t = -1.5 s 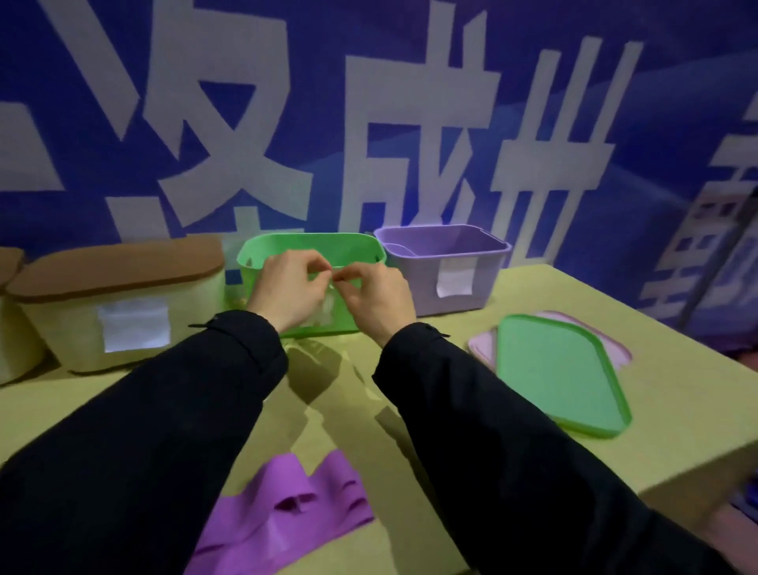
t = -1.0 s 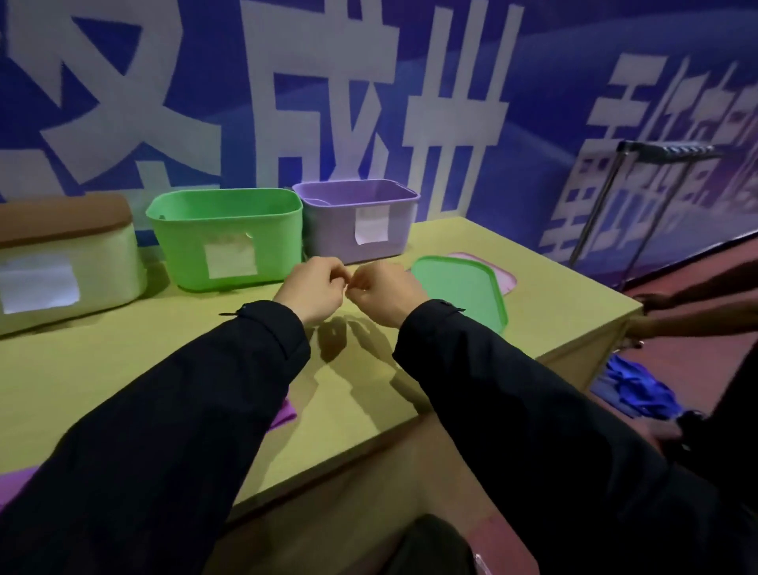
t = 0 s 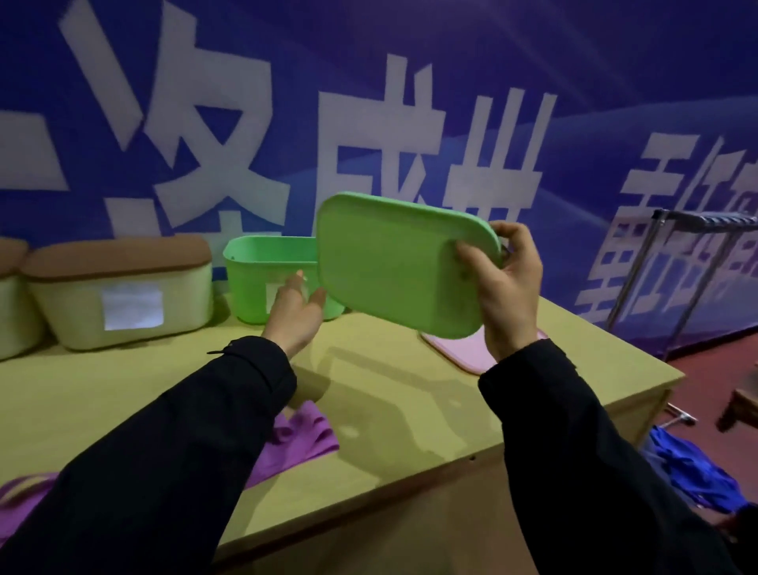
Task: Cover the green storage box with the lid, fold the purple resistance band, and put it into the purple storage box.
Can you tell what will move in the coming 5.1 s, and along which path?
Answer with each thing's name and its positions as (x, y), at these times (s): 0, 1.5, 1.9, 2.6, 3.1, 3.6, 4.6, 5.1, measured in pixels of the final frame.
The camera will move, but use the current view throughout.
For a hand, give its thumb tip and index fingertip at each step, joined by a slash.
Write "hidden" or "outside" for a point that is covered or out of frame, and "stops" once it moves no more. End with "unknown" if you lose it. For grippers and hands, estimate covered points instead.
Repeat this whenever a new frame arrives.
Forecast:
green plastic lid: (405, 263) (285, 246) stops
purple resistance band: (251, 452) (251, 452) (251, 452) (251, 452) (251, 452) (134, 475) (208, 368) (198, 367)
purple resistance band: hidden hidden hidden hidden hidden (99, 515) (150, 395) (133, 404)
left hand: (322, 289)/(302, 270) (266, 247)/(236, 239) (267, 253)/(250, 242) (272, 265)/(270, 260) (172, 382)/(157, 397) (62, 453)/(11, 487) (190, 338)/(170, 296) (153, 343)/(162, 361)
right hand: (460, 247)/(482, 235) (308, 240)/(328, 255) (294, 247)/(297, 243) (285, 250)/(283, 254) (183, 410)/(177, 411) (97, 454)/(102, 453) (188, 302)/(193, 313) (162, 309)/(190, 317)

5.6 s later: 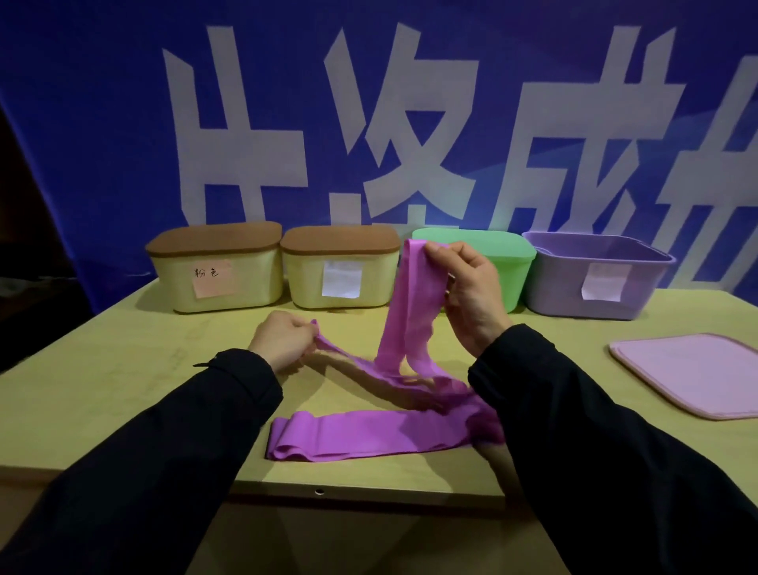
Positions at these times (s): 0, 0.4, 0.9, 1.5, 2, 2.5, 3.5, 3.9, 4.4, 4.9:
purple resistance band: (419, 308) (473, 287) (451, 297) (465, 299) (463, 318) (461, 309) (461, 312) (434, 339) (423, 342) (426, 351)
purple resistance band: (373, 370) (321, 368) (308, 359) stops
left hand: (314, 326)/(319, 345) (240, 338)/(227, 339) (463, 291)/(462, 273) (441, 358)/(446, 355) (436, 366)/(439, 362) (468, 342)/(457, 338) (465, 343)/(454, 333) (424, 272)/(432, 272) (409, 270)/(412, 275) (419, 287)/(422, 293)
right hand: (423, 249)/(436, 262) (486, 195)/(486, 209) (465, 203)/(463, 213) (500, 215)/(501, 211) (490, 237)/(490, 235) (481, 225)/(478, 219) (480, 217)/(477, 214) (424, 281)/(434, 273) (422, 286)/(423, 284) (426, 294)/(425, 284)

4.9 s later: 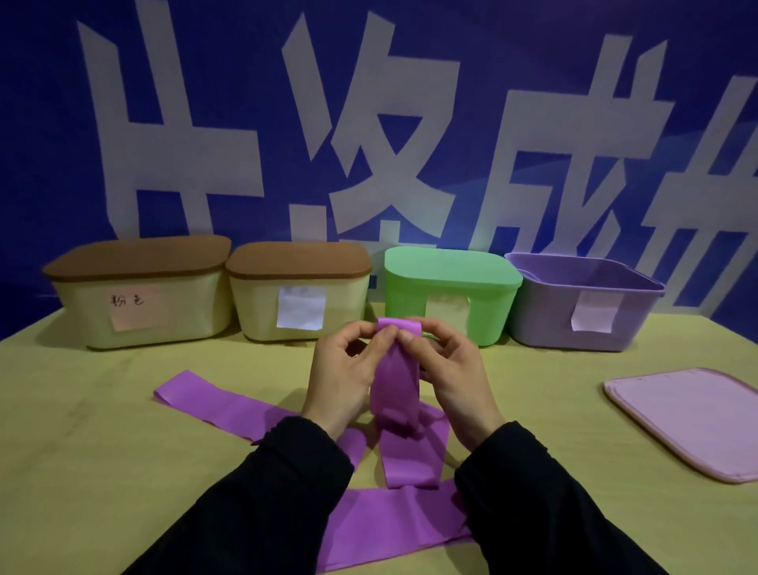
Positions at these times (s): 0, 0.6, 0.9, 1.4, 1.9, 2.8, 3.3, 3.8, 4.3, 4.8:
purple resistance band: (400, 401) (401, 406) (404, 406) (401, 406) (400, 408) (400, 408) (402, 406) (387, 404) (409, 389) (439, 392)
left hand: (393, 329)/(396, 333) (397, 334)/(404, 335) (397, 338)/(402, 334) (390, 340)/(397, 331) (391, 339)/(397, 334) (391, 348)/(401, 340) (389, 340)/(392, 329) (390, 325)/(397, 334) (395, 332)/(414, 328) (403, 346)/(409, 341)
right hand: (401, 335)/(399, 322) (408, 340)/(407, 333) (410, 339)/(407, 335) (407, 344)/(403, 335) (407, 345)/(408, 325) (403, 349)/(408, 334) (405, 347)/(405, 334) (392, 352)/(393, 346) (404, 336)/(410, 334) (418, 342)/(425, 342)

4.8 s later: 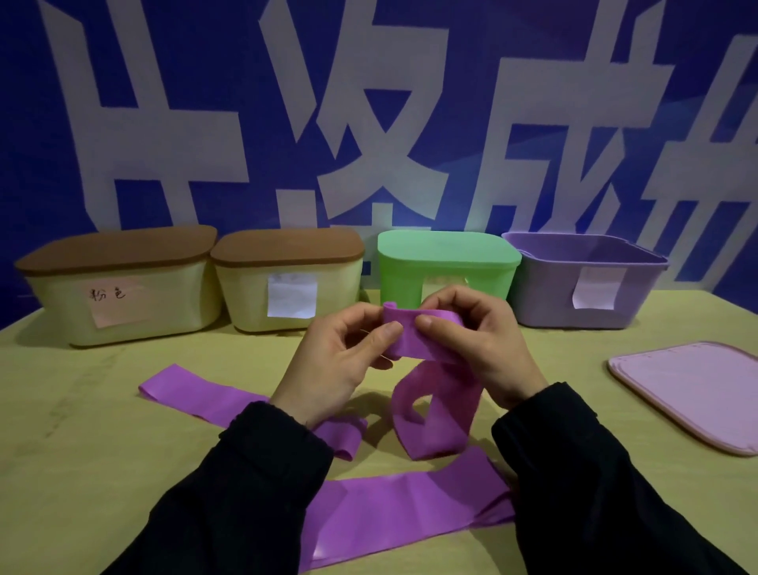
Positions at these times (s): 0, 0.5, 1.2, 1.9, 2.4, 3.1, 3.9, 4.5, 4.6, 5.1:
purple resistance band: (438, 373) (436, 373) (442, 360) (429, 337) (427, 331) (414, 331) (415, 330) (420, 316) stops
left hand: (399, 326)/(405, 321) (404, 332)/(403, 315) (394, 330)/(392, 311) (378, 316)/(376, 290) (380, 317)/(372, 295) (356, 303)/(365, 285) (354, 309)/(349, 284) (355, 309)/(350, 285) (351, 307)/(349, 290) (361, 313)/(357, 296)
right hand: (415, 322)/(422, 321) (400, 324)/(402, 324) (416, 336)/(426, 338) (424, 328)/(429, 330) (427, 326)/(437, 323) (433, 322)/(443, 340) (450, 336)/(456, 332) (473, 307)/(469, 289) (482, 304)/(471, 284) (474, 293)/(466, 295)

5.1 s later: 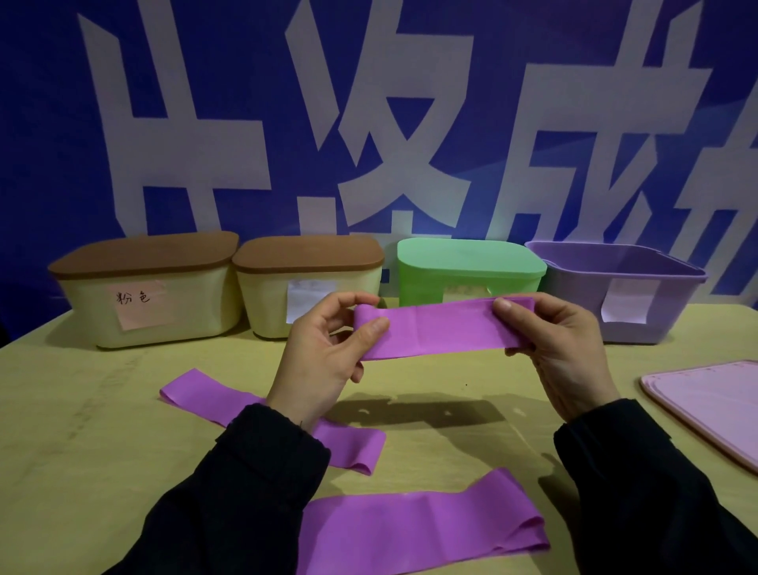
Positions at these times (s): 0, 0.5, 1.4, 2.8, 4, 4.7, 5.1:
purple resistance band: (442, 327) (447, 327) (439, 337) (436, 335) (425, 342) (423, 342) (418, 347)
left hand: (383, 322)/(379, 306) (384, 322)/(382, 305) (400, 331)/(398, 311) (399, 332)/(400, 311) (403, 336)/(395, 316) (407, 341)/(404, 319) (415, 346)/(407, 320)
right hand: (500, 305)/(491, 306) (503, 301)/(495, 302) (482, 310)/(475, 313) (474, 312)/(466, 320) (453, 333)/(451, 334) (451, 333)/(449, 335) (441, 342)/(438, 342)

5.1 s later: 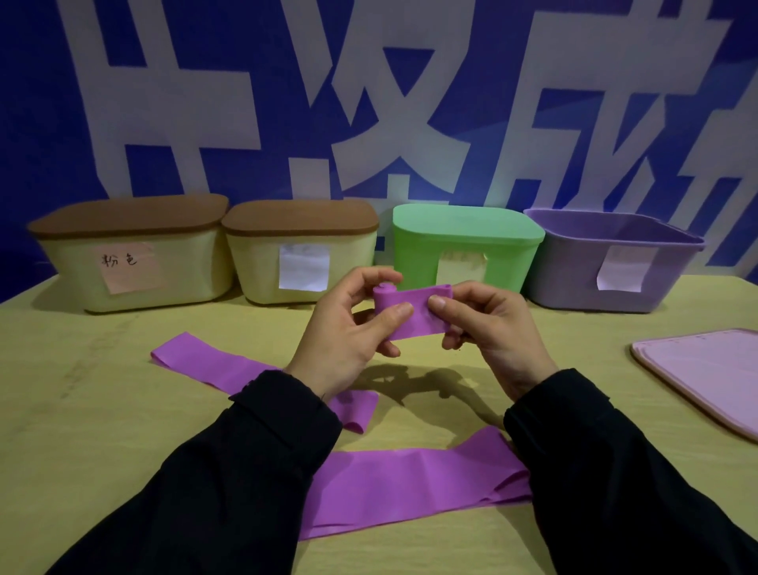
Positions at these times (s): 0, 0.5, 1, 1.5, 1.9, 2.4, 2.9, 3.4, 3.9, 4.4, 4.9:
purple resistance band: (412, 308) (407, 311) (408, 310) (404, 303) (403, 302) (403, 305) (454, 282) (595, 236) (590, 220) hidden hidden
left hand: (409, 307)/(401, 281) (405, 305)/(405, 287) (404, 304)/(413, 273) (414, 307)/(409, 277) (404, 302)/(408, 271) (404, 305)/(408, 288) (450, 281)/(454, 266) (586, 239)/(583, 230) (584, 215)/(573, 218) (556, 222)/(541, 239) (327, 311)/(320, 324)
right hand: (435, 304)/(432, 304) (426, 312)/(424, 306) (421, 320)/(420, 309) (422, 314)/(421, 301) (417, 317)/(419, 306) (419, 313)/(429, 302) (458, 293)/(473, 291) (606, 244)/(607, 237) (598, 220)/(605, 223) (556, 231)/(557, 239) (390, 309)/(396, 316)

